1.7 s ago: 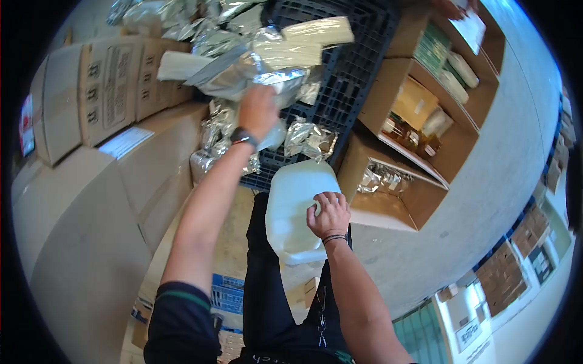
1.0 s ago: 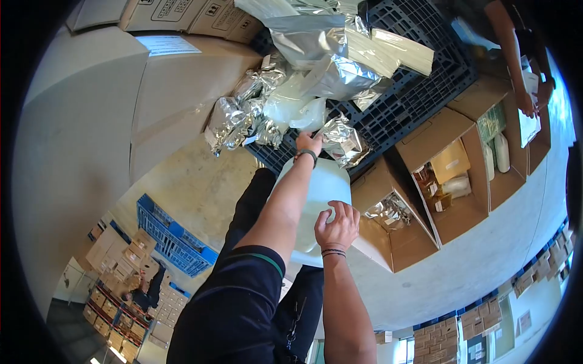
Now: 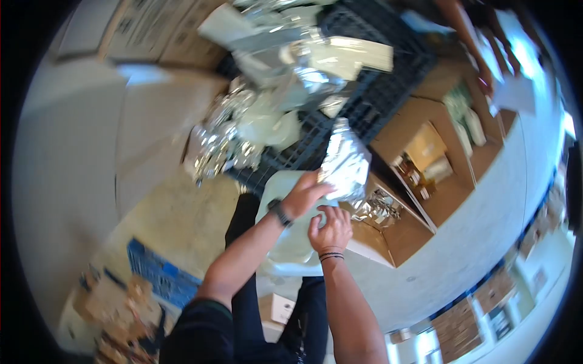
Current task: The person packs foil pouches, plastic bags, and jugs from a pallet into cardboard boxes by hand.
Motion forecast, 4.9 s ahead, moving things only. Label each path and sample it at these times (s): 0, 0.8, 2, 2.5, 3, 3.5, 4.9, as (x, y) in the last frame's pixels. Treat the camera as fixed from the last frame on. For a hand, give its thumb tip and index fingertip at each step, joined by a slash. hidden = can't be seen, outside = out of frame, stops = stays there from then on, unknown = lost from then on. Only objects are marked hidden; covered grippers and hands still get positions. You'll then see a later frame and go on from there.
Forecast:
flat silver foil pouch: (345, 164) (321, 273) (347, 239) (352, 172) (321, 141) stops
left hand: (331, 189)/(340, 179) (300, 306)/(321, 273) (340, 236)/(329, 216) (331, 237)/(331, 217) (332, 239)/(330, 219) (331, 239)/(329, 217) (424, 189)/(413, 191)
right hand: (320, 217)/(322, 209) (379, 292)/(359, 276) (385, 251)/(373, 245) (394, 196)/(401, 194) (385, 179)/(406, 165) outside (441, 240)/(436, 234)

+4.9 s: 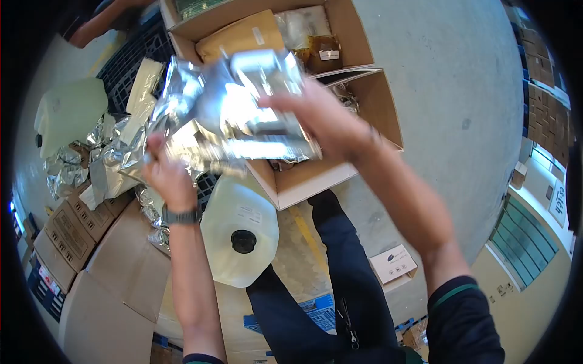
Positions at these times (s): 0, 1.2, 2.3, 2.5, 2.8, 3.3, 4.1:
flat silver foil pouch: (199, 154) (199, 154) (199, 154) (197, 154) (190, 156) (215, 177) (280, 204)
flat silver foil pouch: (232, 114) (303, 202) hidden hidden hidden hidden hidden
left hand: (151, 138)/(166, 143) (253, 221)/(260, 216) (219, 237)/(202, 217) stops
right hand: (261, 106)/(261, 108) (333, 193)/(323, 185) (204, 182)/(207, 169) (204, 158)/(221, 137) (192, 154)/(206, 154) (236, 208)/(228, 210) (288, 214)/(287, 236)

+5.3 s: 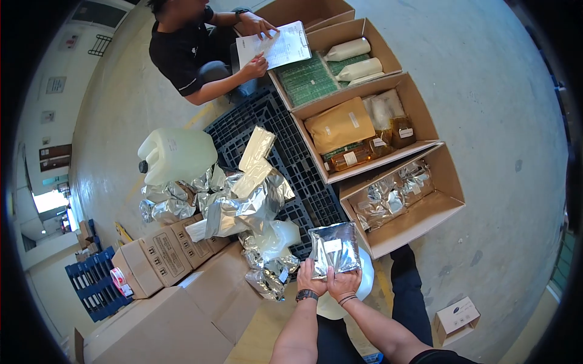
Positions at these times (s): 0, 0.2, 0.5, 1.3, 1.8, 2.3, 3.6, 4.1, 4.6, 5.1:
flat silver foil pouch: (334, 249) (335, 248) (335, 246) (340, 244) (371, 238) (414, 178) stops
translucent white plastic bag: (270, 243) (270, 243) (270, 243) (270, 243) (270, 243) (270, 243) (270, 243) (269, 239) (270, 230) (287, 240)
left hand: (329, 270)/(317, 264) (328, 269)/(318, 265) (332, 271)/(318, 264) (329, 270)/(320, 264) (333, 272)/(319, 261) (333, 273)/(319, 260) (289, 260)/(287, 254) (283, 232)/(268, 227) (284, 227)/(280, 228) (277, 221)/(276, 226)
right hand: (328, 269)/(335, 272) (328, 267)/(337, 269) (329, 268)/(338, 273) (331, 265)/(340, 270) (390, 246)/(379, 261) (332, 216)/(327, 228) (317, 251)/(319, 252) (323, 254)/(322, 256) (320, 256)/(319, 258) (319, 258)/(317, 259)

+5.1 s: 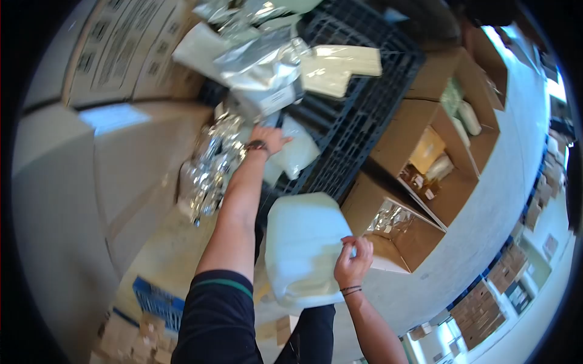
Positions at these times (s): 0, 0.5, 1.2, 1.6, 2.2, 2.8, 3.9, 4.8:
long silver foil pack: (198, 188) (198, 188) (198, 188) (198, 188) (201, 185) (232, 273) (392, 211) (390, 200)
long silver foil pack: hidden hidden hidden hidden (222, 181) (222, 181) (311, 208) (397, 251)
translucent white plastic bag: hidden (324, 180) (281, 198) (323, 173) stops
translucent white plastic bag: (296, 148) (298, 167) (282, 225) (317, 180) (309, 179) stops
translucent white plastic bag: (273, 166) (278, 177) hidden hidden (281, 171) stops
left hand: (292, 139)/(277, 140) (328, 185)/(315, 185) (258, 198)/(257, 188) (312, 176)/(305, 165) (209, 199)/(179, 182) (169, 252)/(207, 220) (302, 227)/(294, 206) (402, 263)/(400, 247)
right hand: (350, 244)/(345, 244) (350, 243)/(344, 243) (344, 245)/(347, 242) (345, 244)/(345, 243) (350, 244)/(346, 242) (246, 309)/(262, 253) (392, 222)/(394, 215) (407, 252)/(399, 250)

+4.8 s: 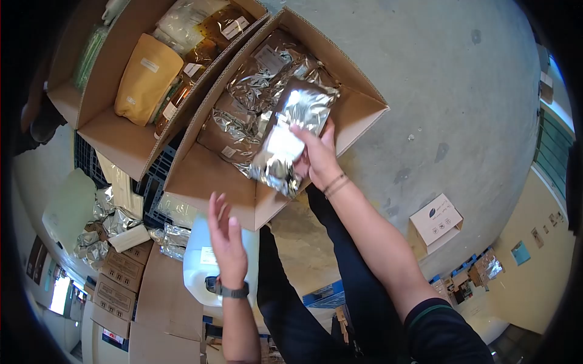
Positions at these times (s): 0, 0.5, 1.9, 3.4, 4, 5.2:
long silver foil pack: (293, 136) (293, 99) hidden (293, 98) stops
long silver foil pack: (173, 237) (173, 237) (184, 245) (222, 195) (217, 134) (217, 134)
long silver foil pack: (173, 252) (173, 252) (195, 255) (146, 246) (165, 230) (247, 152)
left hand: (228, 218)/(214, 196) (208, 290)/(195, 276) (203, 263)/(202, 263) (179, 278)/(160, 281) (187, 278)/(164, 266) (191, 263)/(183, 254)
right hand: (294, 126)/(316, 114) (297, 89)/(309, 86) (190, 249)/(169, 227) (233, 185)/(217, 189) (207, 218)/(202, 188) (243, 163)/(224, 171)

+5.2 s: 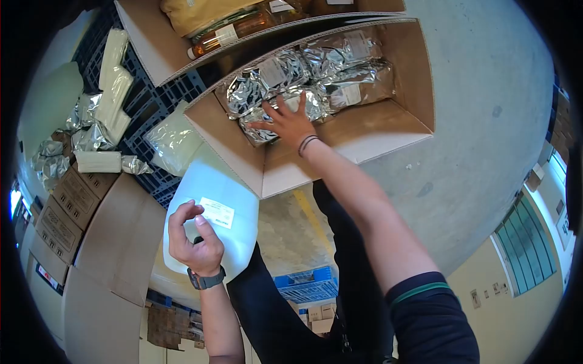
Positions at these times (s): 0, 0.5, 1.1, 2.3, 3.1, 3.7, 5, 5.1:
translucent white plastic bag: (178, 139) (178, 139) (178, 139) (377, 100) (373, 106) stops
translucent white plastic bag: (176, 148) (176, 148) (176, 148) (135, 166) (332, 142) (335, 121) stops
translucent white plastic bag: (161, 161) (161, 161) (161, 161) (161, 161) (161, 161) (178, 151) (275, 155) (277, 151)
left hand: (197, 214)/(190, 200) (196, 218)/(195, 210) (141, 187)/(146, 178) (130, 192)/(130, 178) (169, 205)/(165, 169) (176, 152)/(169, 158) (185, 231)/(174, 216) (183, 228)/(173, 212)
right hand: (275, 123)/(250, 123) (373, 80)/(366, 85) (170, 168)/(153, 157) (372, 125)/(372, 109) (318, 161)/(302, 155) (305, 166)/(300, 152) (285, 155)/(276, 152) (285, 152)/(281, 148)

